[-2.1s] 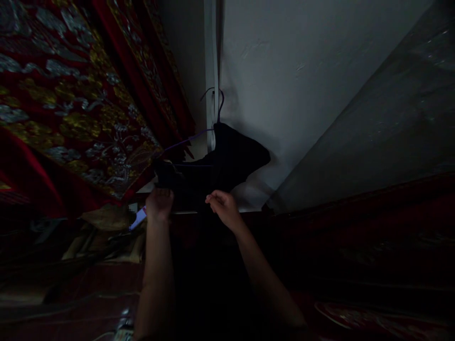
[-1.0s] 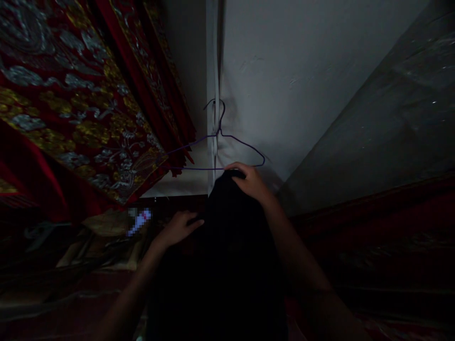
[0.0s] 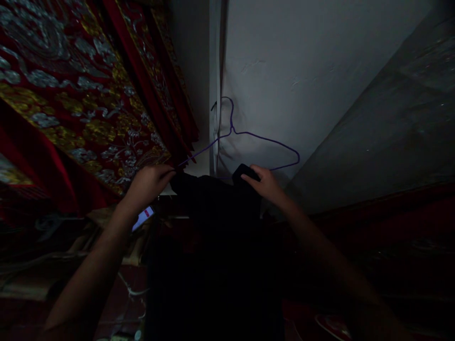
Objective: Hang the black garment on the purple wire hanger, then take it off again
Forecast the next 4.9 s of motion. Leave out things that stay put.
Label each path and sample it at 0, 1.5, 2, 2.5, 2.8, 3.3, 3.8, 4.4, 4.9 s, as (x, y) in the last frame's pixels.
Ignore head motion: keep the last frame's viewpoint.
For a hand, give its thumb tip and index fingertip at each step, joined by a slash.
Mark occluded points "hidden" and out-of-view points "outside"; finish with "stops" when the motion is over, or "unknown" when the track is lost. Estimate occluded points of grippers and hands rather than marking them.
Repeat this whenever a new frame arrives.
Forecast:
black garment: (219, 237) (227, 224) (235, 224) (228, 217) (232, 213) (217, 233) (203, 236) (215, 207) (230, 216)
purple wire hanger: (233, 149) (225, 148) (223, 148) (222, 148) (226, 140) (198, 172) (177, 184) (214, 130) (214, 144)
left hand: (174, 174)/(177, 174) (186, 161)/(195, 154) (181, 159)/(184, 155) (171, 166)/(173, 160) (166, 160)/(166, 156) (193, 164)/(193, 163) (167, 179)/(165, 172) (190, 185)/(188, 179) (203, 191)/(200, 191)
right hand: (241, 176)/(249, 180) (273, 161)/(276, 146) unknown

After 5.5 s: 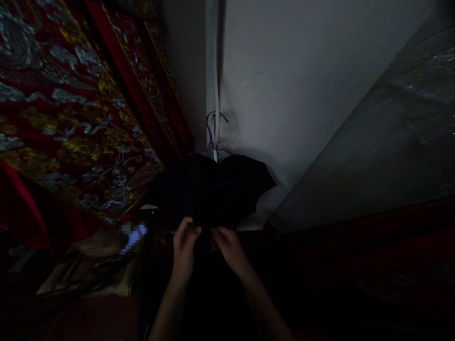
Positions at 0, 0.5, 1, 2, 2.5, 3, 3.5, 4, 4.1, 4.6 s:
black garment: (212, 232) (216, 234) (220, 234) (205, 224) (218, 251) (216, 259) (206, 244) (206, 239) stops
left hand: (199, 228)/(198, 225) (214, 238)/(216, 242) (216, 217)/(214, 207) unknown
right hand: (210, 227)/(212, 241) (215, 215)/(215, 228) (215, 172)/(213, 186) (208, 219)/(210, 234) (227, 233)/(227, 230) (220, 234)/(214, 227) (233, 177)/(225, 175) (229, 185)/(229, 190) (232, 185)/(235, 192) (236, 188)/(239, 195)

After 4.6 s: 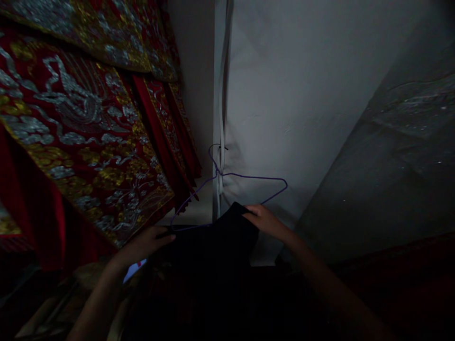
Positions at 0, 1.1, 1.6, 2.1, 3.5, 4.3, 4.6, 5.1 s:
black garment: (213, 267) (232, 250) (242, 253) (239, 261) (222, 266) (207, 262) (206, 266) (223, 269)
purple wire hanger: (222, 193) (224, 189) (226, 190) (222, 191) (245, 195) (223, 189) stops
left hand: (177, 236)/(168, 247) (189, 193)/(192, 194) (201, 186)/(202, 185) (181, 196)/(181, 195) unknown
right hand: (241, 214)/(244, 221) (281, 194)/(278, 192) unknown

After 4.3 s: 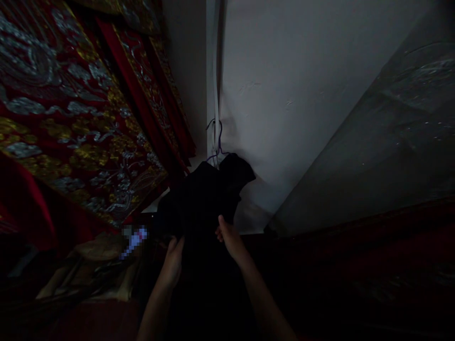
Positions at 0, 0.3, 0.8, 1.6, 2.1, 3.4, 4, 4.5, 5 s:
black garment: (203, 235) (202, 238) (218, 239) (219, 231) (215, 225) (208, 234) (212, 265) (217, 270) (206, 264)
left hand: (186, 234)/(187, 235) (181, 238)/(180, 236) (219, 250)/(212, 236) (223, 241)/(223, 246) (214, 209)/(215, 198) (178, 214)/(180, 214) (207, 231)/(210, 227) (196, 260)/(202, 263) (182, 261)/(185, 251)
right hand: (220, 215)/(215, 235) (217, 219)/(222, 234) (220, 238)/(225, 252) (227, 194)/(223, 200) (227, 192)/(222, 200) (219, 231)/(218, 237) (214, 238)/(206, 232) (228, 269)/(223, 260) (242, 189)/(237, 177)

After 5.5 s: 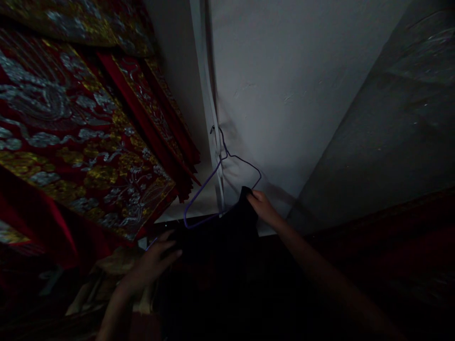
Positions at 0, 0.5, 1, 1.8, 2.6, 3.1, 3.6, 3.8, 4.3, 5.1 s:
black garment: (217, 260) (223, 261) (225, 254) (256, 250) (256, 252) (248, 248) (260, 247) (226, 283) (210, 285) (237, 249)
purple wire hanger: (226, 178) (235, 175) (241, 172) (232, 172) (227, 180) (229, 180) (245, 163) (199, 213) (170, 243) (223, 177)
left hand: (179, 255)/(172, 242) (187, 209)/(186, 210) (165, 206)/(169, 204) (190, 183)/(194, 178) (192, 185)/(195, 179) (174, 191)/(176, 191) (178, 187)/(187, 187) (194, 198)/(209, 193) (166, 251)/(170, 258) (225, 242)/(234, 225)
right hand: (243, 193)/(245, 200) (248, 196)/(247, 204) (256, 191)/(263, 202) (309, 178)/(305, 169) unknown

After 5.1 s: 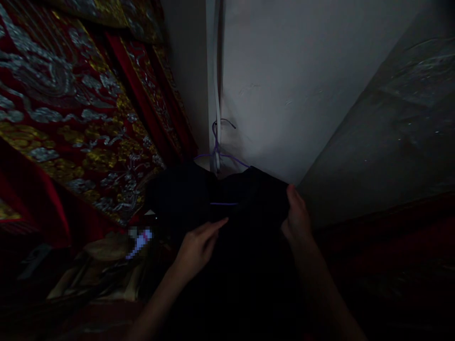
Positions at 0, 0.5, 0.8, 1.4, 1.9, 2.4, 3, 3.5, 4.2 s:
left hand: (216, 234)/(227, 220) (226, 238)/(228, 235) (230, 238)/(229, 230) (233, 241)/(226, 244) (233, 234)/(231, 245) (233, 176)/(231, 188) (224, 192)/(222, 203) (220, 204)/(219, 213) (219, 183)/(210, 174)
right hand: (290, 184)/(280, 185) (279, 216)/(284, 214) (224, 243)/(226, 237) (229, 242)/(232, 246) (227, 241)/(231, 246) (226, 235)/(231, 239) (226, 191)/(224, 191) (240, 170)/(238, 176) (298, 213)/(296, 215)

